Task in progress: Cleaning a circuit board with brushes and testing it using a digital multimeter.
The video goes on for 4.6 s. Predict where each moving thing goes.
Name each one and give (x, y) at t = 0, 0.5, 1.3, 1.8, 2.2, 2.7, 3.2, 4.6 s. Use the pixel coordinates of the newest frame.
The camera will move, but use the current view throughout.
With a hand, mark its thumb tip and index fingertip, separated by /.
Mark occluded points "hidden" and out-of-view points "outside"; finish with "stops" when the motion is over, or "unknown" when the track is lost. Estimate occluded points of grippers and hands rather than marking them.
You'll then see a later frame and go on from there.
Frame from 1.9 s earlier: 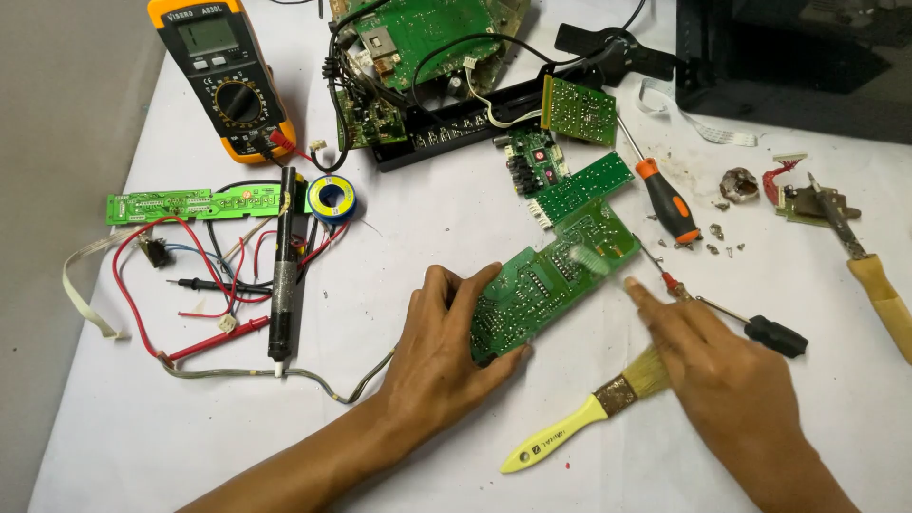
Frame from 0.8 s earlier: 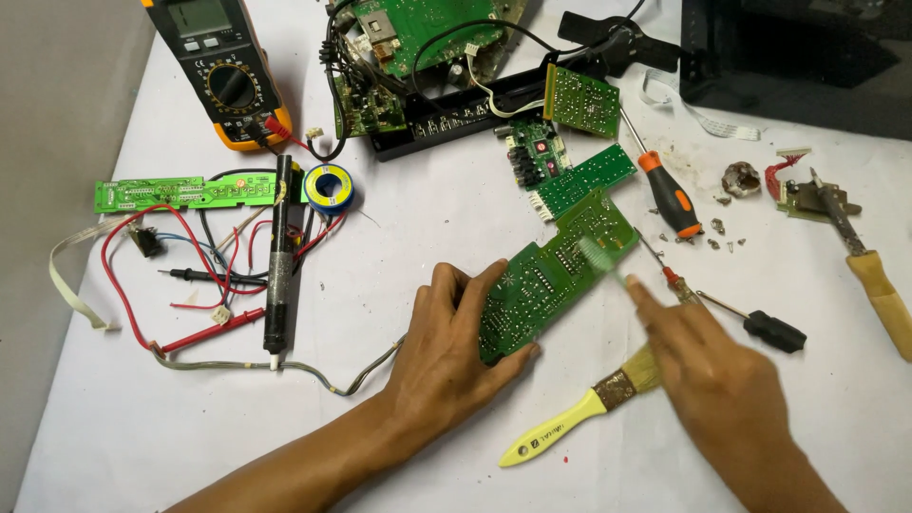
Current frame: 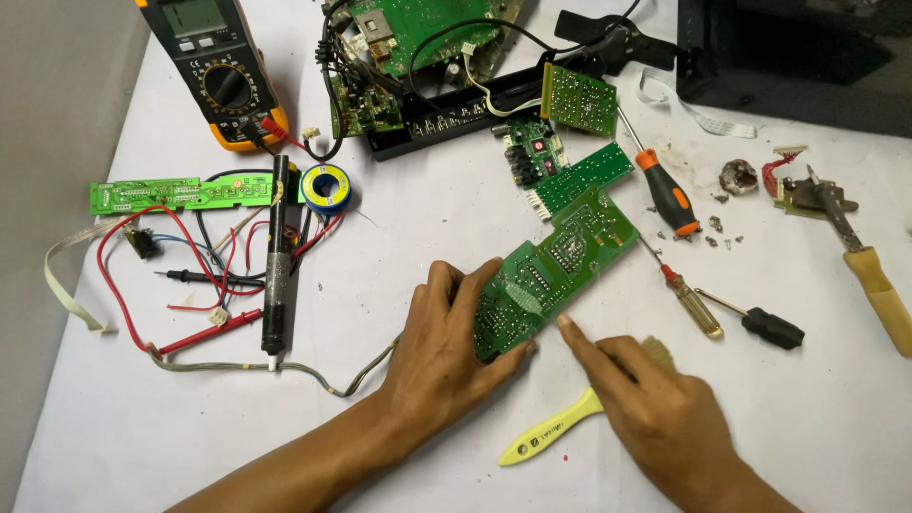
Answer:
green toothbrush: (556, 319) (561, 314) (595, 280) (664, 275) (645, 283) (656, 272) (633, 282) (659, 284)
right hand: (625, 354)/(568, 319) (610, 359)/(575, 315) (621, 338)/(605, 281) (678, 298)/(669, 264) (663, 316)/(650, 271) (690, 306)/(668, 265) (654, 329)/(644, 288) (695, 315)/(679, 283)

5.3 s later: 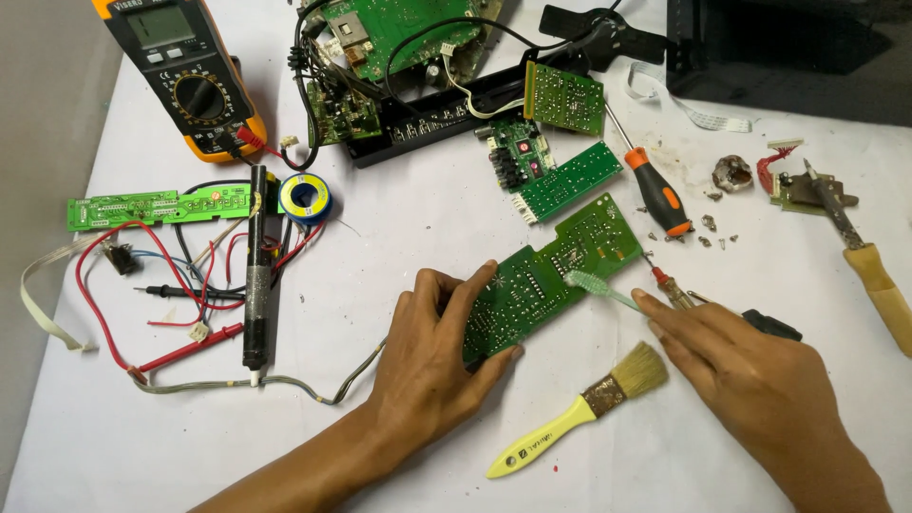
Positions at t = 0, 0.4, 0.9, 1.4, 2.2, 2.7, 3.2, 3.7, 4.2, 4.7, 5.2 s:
green toothbrush: (630, 304) (624, 298) (630, 275) (636, 275) (648, 261) (672, 258) (682, 264) (646, 272) (636, 282) (639, 281) (541, 348)
left hand: (514, 349)/(489, 265) (514, 350)/(489, 267) (514, 349)/(488, 267) (512, 350)/(488, 266) (513, 350)/(488, 266) (511, 350)/(487, 266) (515, 350)/(489, 264) (515, 351)/(489, 267) (525, 372)/(485, 266) (478, 354)/(443, 297) (485, 353)/(447, 311)
right hand: (669, 334)/(644, 297) (654, 327)/(632, 289) (655, 313)/(636, 274) (661, 301)/(645, 263) (671, 295)/(657, 250) (688, 285)/(683, 247) (703, 288)/(692, 250) (672, 307)/(653, 264) (661, 306)/(643, 271) (662, 304)/(647, 264) (586, 367)/(549, 336)

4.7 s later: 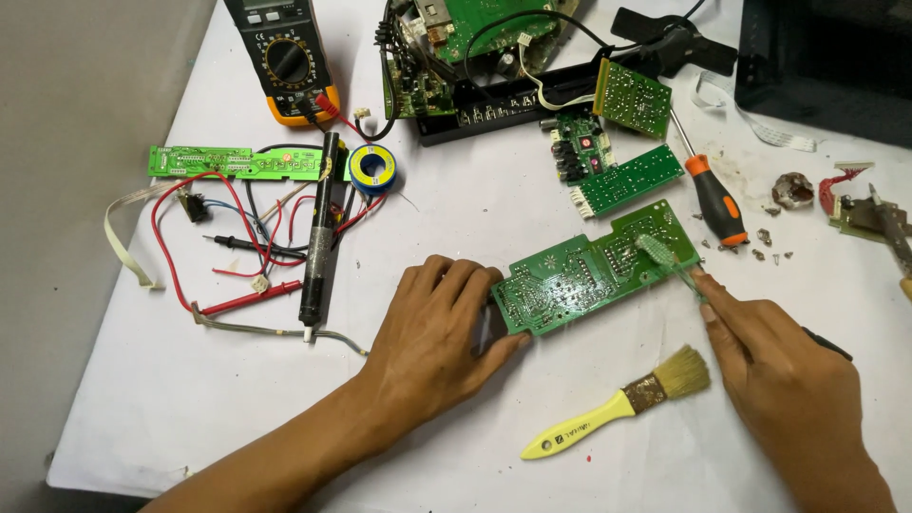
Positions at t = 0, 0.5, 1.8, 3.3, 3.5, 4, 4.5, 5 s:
large green circuit board with grey cable: (596, 271) (601, 267) (606, 265) (601, 264) (599, 266) (596, 270) (565, 293) (567, 296)
green toothbrush: (693, 285) (589, 338) (618, 305) (682, 290) (668, 302) (651, 312) (647, 317) (646, 319)
left hand: (527, 336)/(498, 278) (532, 337)/(499, 292) (539, 336)/(500, 299) (545, 339)/(513, 288) (550, 339)/(514, 288) (555, 349)/(518, 286) (566, 368)/(513, 286) (572, 372)/(512, 292)
right hand: (714, 310)/(703, 269) (633, 362)/(600, 327) (638, 347)/(625, 300) (700, 312)/(692, 277) (686, 326)/(678, 291) (667, 336)/(658, 298) (663, 343)/(653, 304) (666, 344)/(651, 304)

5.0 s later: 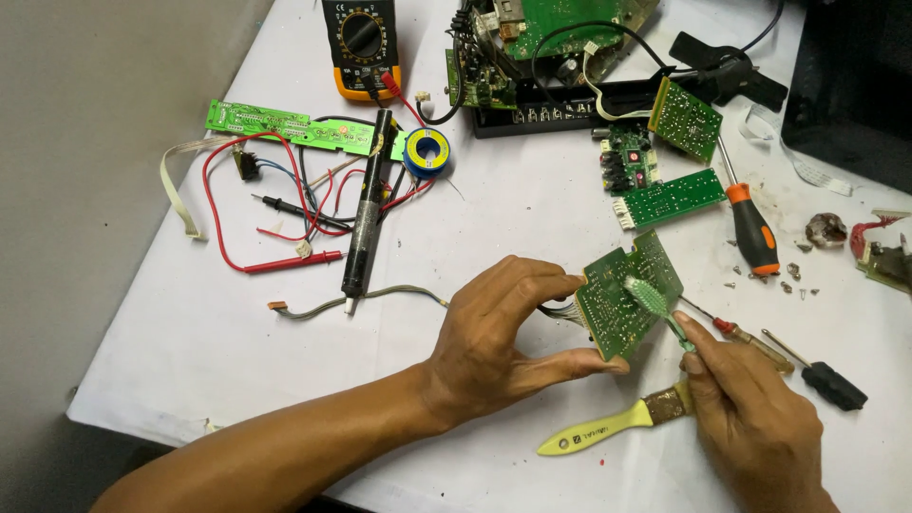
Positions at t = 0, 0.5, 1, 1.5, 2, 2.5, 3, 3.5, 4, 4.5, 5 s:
large green circuit board with grey cable: (628, 295) (629, 294) (630, 294) (653, 289) (674, 275) (673, 275) (671, 274) (654, 274) (658, 276) (650, 281) outside
green toothbrush: (678, 333) (681, 333) (682, 333) (656, 369) (644, 360) (673, 345) (646, 349) (669, 329) (702, 323) (763, 331) (836, 341)
left hand: (621, 370)/(576, 284) (622, 369)/(576, 286) (622, 369)/(577, 287) (621, 370)/(593, 294) (619, 349)/(600, 287) (619, 356)/(597, 289) (615, 350)/(594, 287) (584, 345)/(560, 302) (586, 302)/(562, 255) (626, 279)/(627, 257) (604, 39)/outside
right hand: (695, 360)/(686, 319) (693, 360)/(688, 318) (696, 357)/(688, 318) (681, 398)/(664, 351) (671, 384)/(663, 346) (687, 382)/(689, 337) (686, 377)/(662, 334) (687, 355)/(686, 311) (713, 348)/(717, 306) (775, 350)/(785, 307) (859, 357)/(881, 324)

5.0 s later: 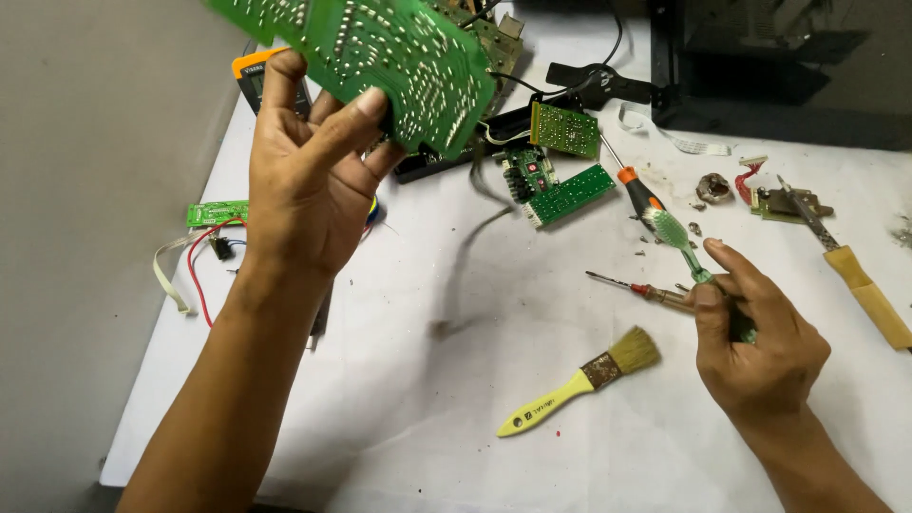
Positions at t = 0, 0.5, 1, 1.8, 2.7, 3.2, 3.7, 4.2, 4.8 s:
large green circuit board with grey cable: (370, 50) (421, 195) (319, 171) (166, 139) (301, 127) (311, 130) (312, 131) (316, 133) (304, 133)
green toothbrush: (700, 274) (649, 280) (567, 345) (492, 438) stops
yellow-handled paintbrush: (579, 383) (579, 383) (579, 383) (563, 395) (632, 300) (597, 294) (616, 309) (553, 331) (425, 422)
left hand: (373, 103)/(319, 71) (442, 233)/(421, 209) (353, 201)/(337, 178) (229, 165)/(192, 192) (344, 154)/(334, 138) (352, 160)/(338, 140) (356, 162)/(342, 143) (360, 164)/(343, 143) (349, 164)/(337, 154)
right hand: (716, 281)/(721, 249) (657, 290)/(662, 256) (576, 361)/(564, 329) (602, 399)/(553, 366) (627, 309)/(605, 285) (591, 306)/(572, 274) (608, 316)/(592, 285) (548, 344)/(530, 314) (424, 429)/(402, 411)

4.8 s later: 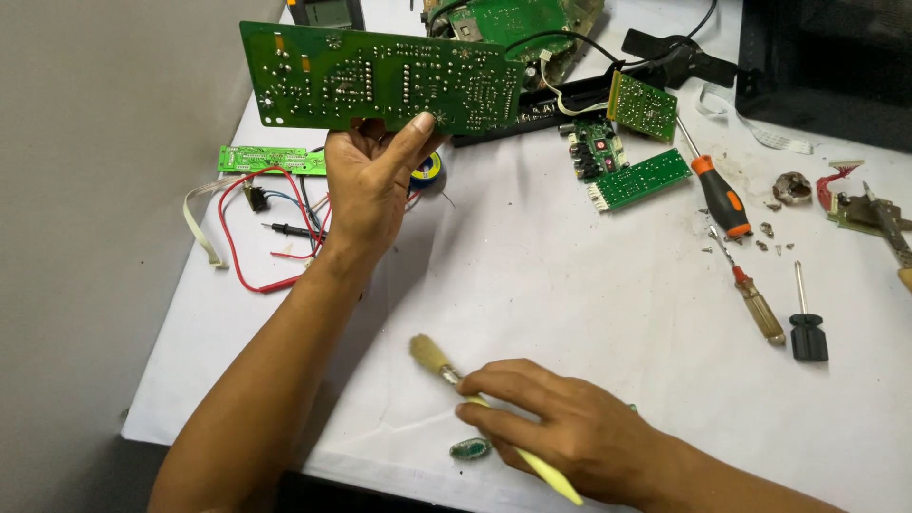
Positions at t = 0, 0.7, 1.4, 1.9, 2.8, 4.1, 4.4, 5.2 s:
large green circuit board with grey cable: (379, 78) (389, 79) (393, 83) (400, 84) (411, 92) (432, 110) (437, 111) (442, 108)
yellow-handled paintbrush: (492, 415) (470, 369) (547, 225) (542, 249) (560, 341) (612, 428) (712, 402) (582, 391)
left hand: (426, 121)/(411, 107) (430, 122)/(419, 110) (439, 122)/(416, 89) (438, 128)/(418, 96) (450, 136)/(445, 126) (468, 155)/(459, 130) (474, 157)/(466, 133) (479, 160)/(462, 133)
right hand: (491, 423)/(470, 402) (471, 379)/(450, 363) (543, 227)/(532, 212) (532, 256)/(521, 234) (570, 361)/(543, 328) (607, 446)/(583, 422) (708, 415)/(691, 375) (577, 411)/(557, 382)

